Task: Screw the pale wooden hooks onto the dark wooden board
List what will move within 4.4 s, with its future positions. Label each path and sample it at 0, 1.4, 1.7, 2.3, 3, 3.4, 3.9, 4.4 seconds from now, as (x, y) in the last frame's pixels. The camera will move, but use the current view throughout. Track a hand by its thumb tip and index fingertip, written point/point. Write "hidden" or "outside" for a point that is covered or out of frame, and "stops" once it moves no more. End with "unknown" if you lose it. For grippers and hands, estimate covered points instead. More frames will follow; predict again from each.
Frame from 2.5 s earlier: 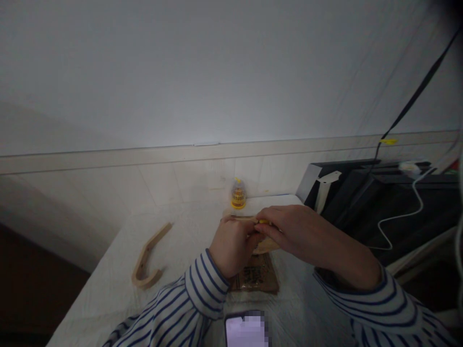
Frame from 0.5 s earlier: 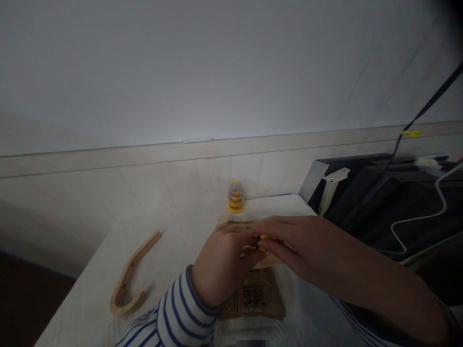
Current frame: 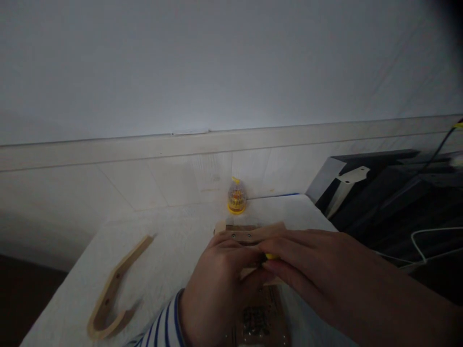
left hand: (277, 270)/(278, 267) (271, 268)/(275, 277) (278, 275)/(281, 268) (275, 275)/(273, 279) (277, 279)/(279, 287) (274, 278)/(280, 272) (272, 270)/(268, 282) (273, 276)/(273, 281)
right hand: (273, 263)/(263, 269) (271, 259)/(254, 254) (274, 263)/(275, 266) (274, 271)/(268, 276) (273, 274)/(274, 278) (270, 270)/(272, 275) (276, 276)/(260, 273) (272, 271)/(266, 276)

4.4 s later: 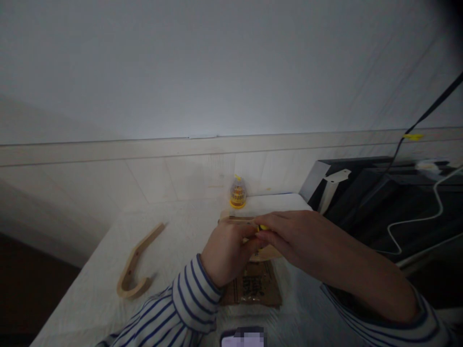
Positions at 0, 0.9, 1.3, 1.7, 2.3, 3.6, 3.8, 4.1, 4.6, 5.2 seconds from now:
left hand: (266, 241)/(266, 246) (266, 244)/(265, 246) (267, 243)/(265, 247) (268, 245)/(266, 249) (267, 245)/(271, 246) (269, 243)/(269, 247) (269, 244)/(268, 249) (269, 244)/(269, 249) (270, 245)/(271, 251) (268, 245)/(275, 240)

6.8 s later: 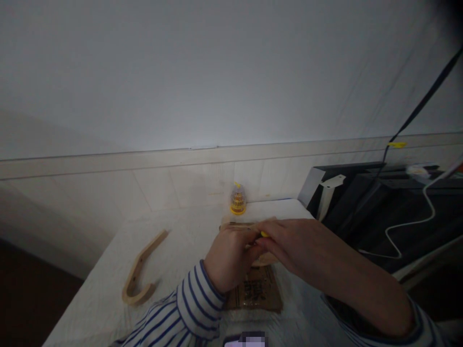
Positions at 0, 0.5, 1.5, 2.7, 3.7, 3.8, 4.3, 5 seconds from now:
left hand: (269, 245)/(271, 250) (266, 246)/(272, 240) (268, 245)/(270, 245) (267, 245)/(261, 252) (268, 246)/(267, 252) (268, 247)/(268, 250) (268, 247)/(266, 251) (266, 251)/(266, 254)

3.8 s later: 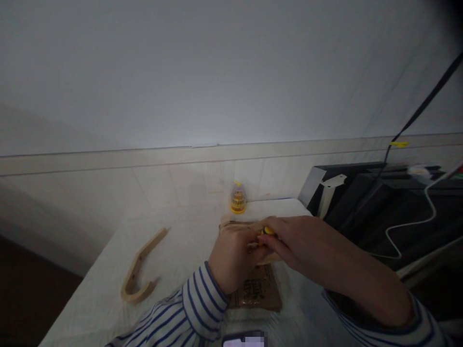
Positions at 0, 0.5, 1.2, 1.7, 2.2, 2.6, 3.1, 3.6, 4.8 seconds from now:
yellow and black screwdriver: (268, 231) (266, 234) (260, 240) (260, 243) hidden hidden hidden (270, 232) (265, 230)
left hand: (269, 246)/(268, 249) (269, 246)/(267, 250) (266, 250)/(267, 253) (265, 251)/(268, 250) (265, 251)/(264, 251) (261, 249)/(261, 254) (263, 248)/(261, 254) (266, 248)/(265, 251) (264, 244)/(261, 250)
right hand: (266, 236)/(270, 241) (271, 240)/(259, 238) (262, 241)/(258, 241) (255, 245)/(251, 236) (254, 243)/(251, 235) (257, 237)/(256, 233) (256, 234)/(258, 233) (262, 237)/(254, 230) (261, 234)/(261, 238)

